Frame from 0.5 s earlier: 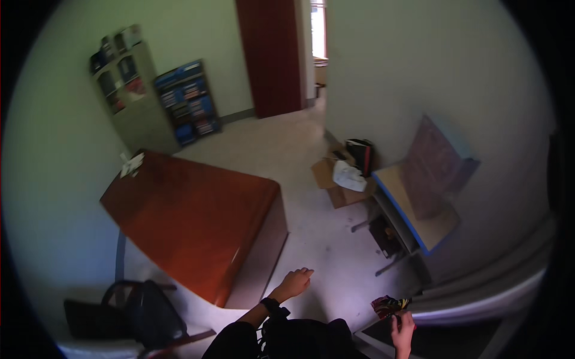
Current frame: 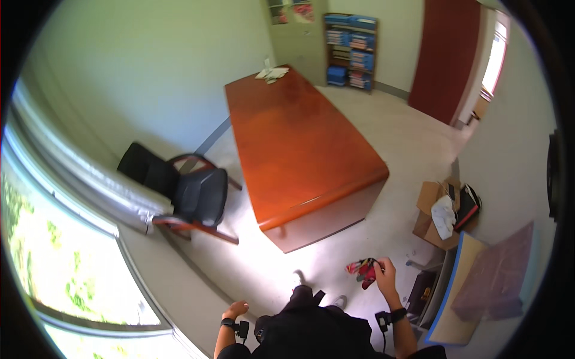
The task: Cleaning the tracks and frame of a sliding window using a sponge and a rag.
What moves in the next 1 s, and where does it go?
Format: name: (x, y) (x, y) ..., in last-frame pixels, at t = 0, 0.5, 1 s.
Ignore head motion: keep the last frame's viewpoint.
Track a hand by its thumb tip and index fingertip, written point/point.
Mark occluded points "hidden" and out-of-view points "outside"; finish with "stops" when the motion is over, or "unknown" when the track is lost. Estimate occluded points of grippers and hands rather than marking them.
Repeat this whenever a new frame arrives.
red patterned rag: (363, 271) (250, 263) (94, 251)
left hand: (246, 305)/(245, 301) (206, 344)/(196, 341) (126, 353)/outside
right hand: (374, 264)/(375, 264) (243, 250)/(242, 246) (81, 239)/(80, 236)

